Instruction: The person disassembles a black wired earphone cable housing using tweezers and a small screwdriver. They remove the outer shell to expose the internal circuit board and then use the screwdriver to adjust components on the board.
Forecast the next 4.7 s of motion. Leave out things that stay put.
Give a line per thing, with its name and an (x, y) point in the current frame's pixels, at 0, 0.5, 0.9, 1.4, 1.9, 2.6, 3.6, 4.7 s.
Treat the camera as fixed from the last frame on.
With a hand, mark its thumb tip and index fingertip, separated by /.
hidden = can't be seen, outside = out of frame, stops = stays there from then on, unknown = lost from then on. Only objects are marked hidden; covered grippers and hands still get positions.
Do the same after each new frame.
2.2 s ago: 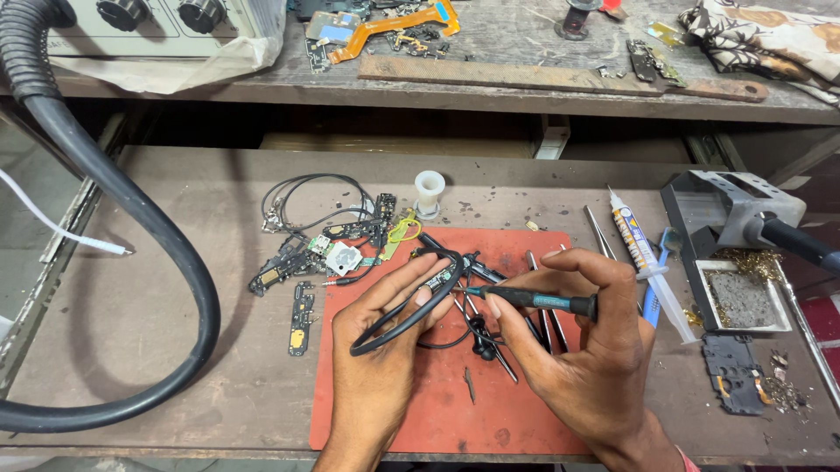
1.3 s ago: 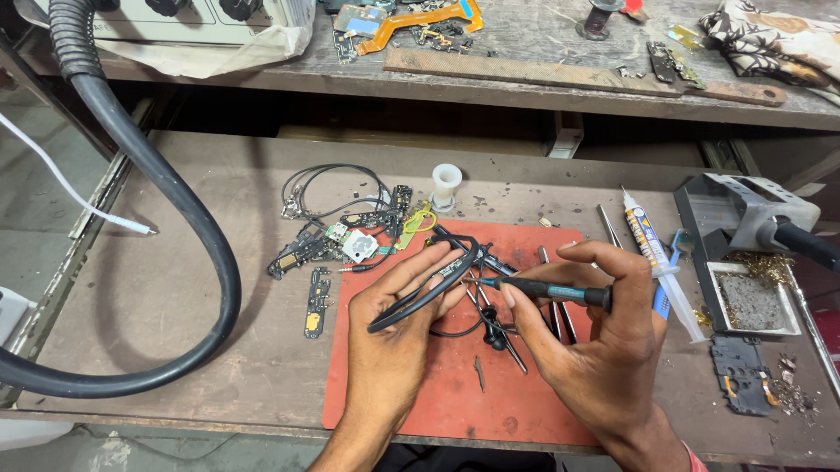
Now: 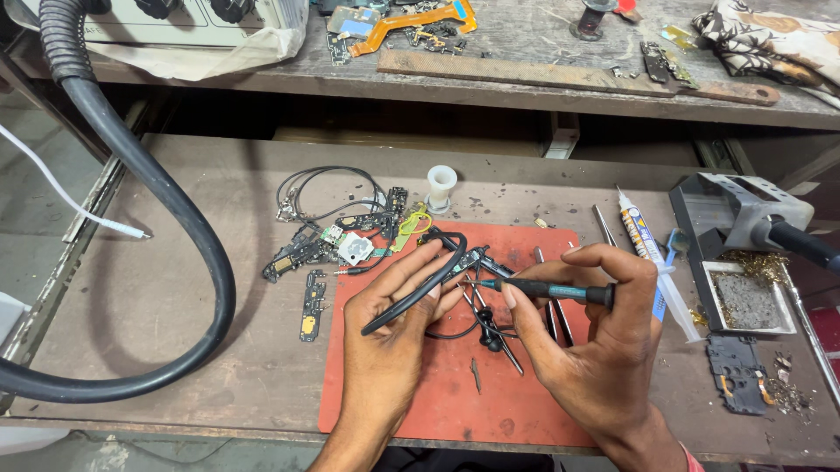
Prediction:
black and teal precision screwdriver: (549, 290) (548, 289) (550, 289) (550, 289) (550, 289) (541, 290) (529, 292) (519, 303)
right hand: (515, 289)/(574, 253) (516, 288)/(579, 252) (517, 288)/(579, 252) (516, 288)/(579, 252) (518, 288)/(581, 254) (512, 287)/(569, 255) (497, 295)/(551, 264) (492, 304)/(526, 288)

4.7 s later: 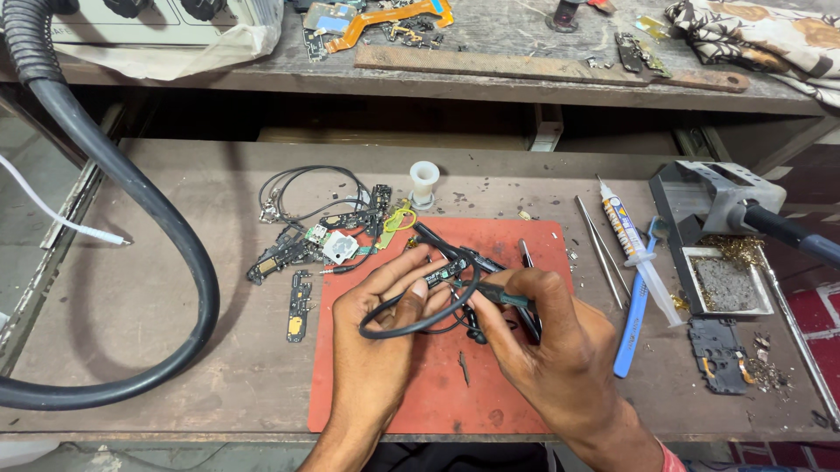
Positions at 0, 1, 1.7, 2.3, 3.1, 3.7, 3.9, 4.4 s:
right hand: (475, 297)/(508, 280) (466, 302)/(493, 280) (467, 299)/(496, 272) (468, 295)/(502, 271) (472, 294)/(492, 272) (464, 298)/(491, 265) stops

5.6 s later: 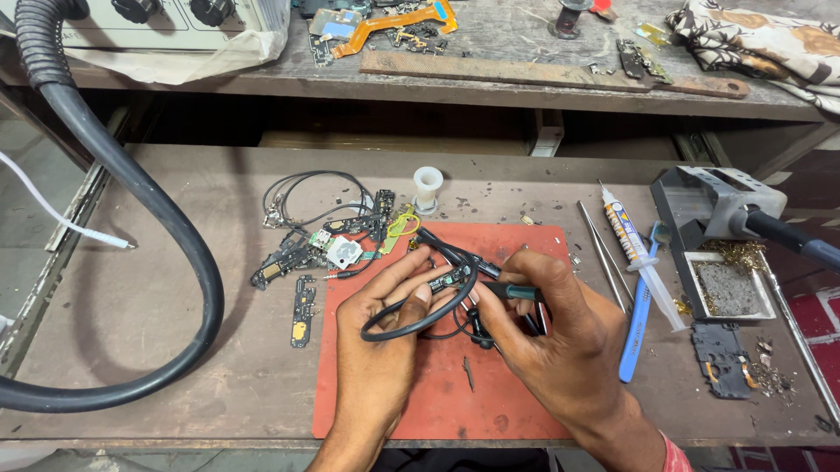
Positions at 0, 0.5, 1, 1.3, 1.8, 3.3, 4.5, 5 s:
black and teal precision screwdriver: (511, 290) (515, 289) (511, 292) (512, 290) (520, 286) (513, 293) (521, 286) (562, 269)
right hand: (481, 291)/(512, 264) (481, 290)/(514, 264) (483, 290)/(508, 267) (484, 291)/(510, 262) (489, 282)/(530, 246) (478, 293)/(521, 265) (494, 283)/(539, 250) (558, 262)/(588, 211)

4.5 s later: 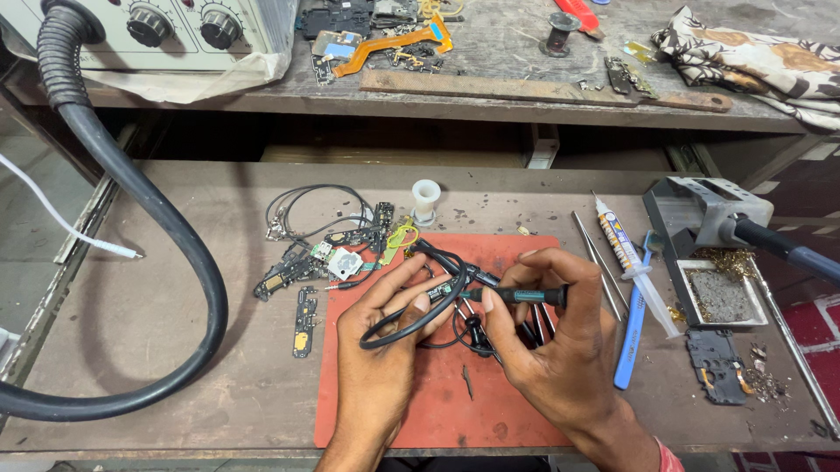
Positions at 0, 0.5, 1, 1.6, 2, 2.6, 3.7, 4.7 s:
black and teal precision screwdriver: (517, 295) (556, 278) (502, 267) hidden hidden hidden hidden hidden
right hand: (491, 292)/(534, 259) (552, 271)/(579, 222) (463, 303)/(463, 283) (454, 305)/(466, 286) (451, 306)/(466, 290) (456, 306)/(464, 289) (454, 306)/(467, 286) (452, 306)/(471, 288)

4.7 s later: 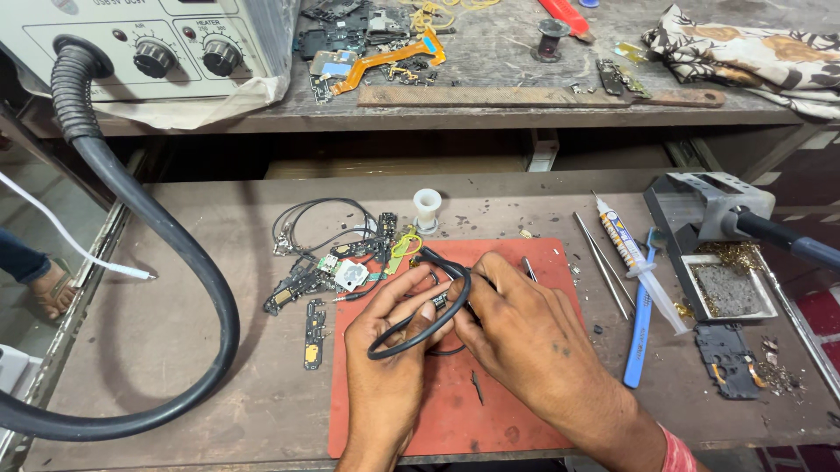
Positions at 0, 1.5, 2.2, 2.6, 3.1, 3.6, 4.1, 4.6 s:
right hand: (458, 316)/(475, 297) (456, 317)/(467, 304) (460, 324)/(473, 310) (465, 328)/(473, 309) (462, 326)/(477, 315) (456, 321)/(468, 305) (466, 322)/(473, 303) (555, 256)/(531, 240)

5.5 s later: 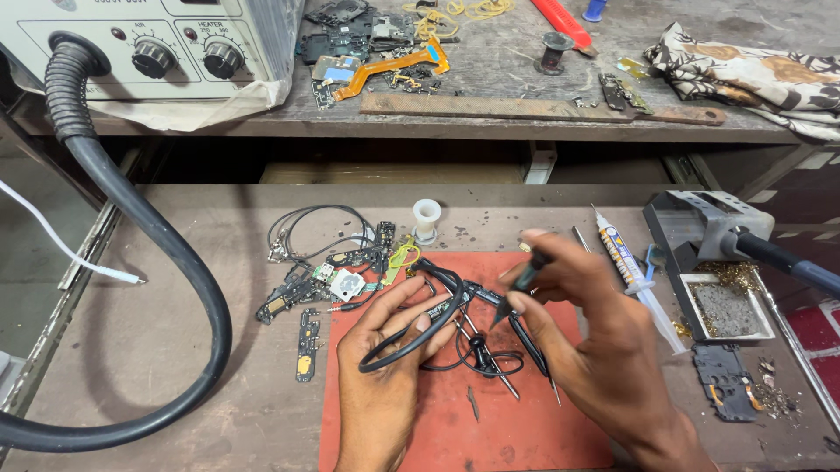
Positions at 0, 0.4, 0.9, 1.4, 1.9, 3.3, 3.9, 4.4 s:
black and teal precision screwdriver: (520, 286) (527, 289) (513, 293) (508, 294) (506, 296) (492, 299) stops
right hand: (518, 301)/(538, 234) (522, 304)/(574, 251) (496, 311)/(541, 266) (495, 310)/(535, 267) (493, 313)/(533, 267) (491, 312)/(512, 270) (491, 312)/(505, 284) (471, 316)/(484, 258)

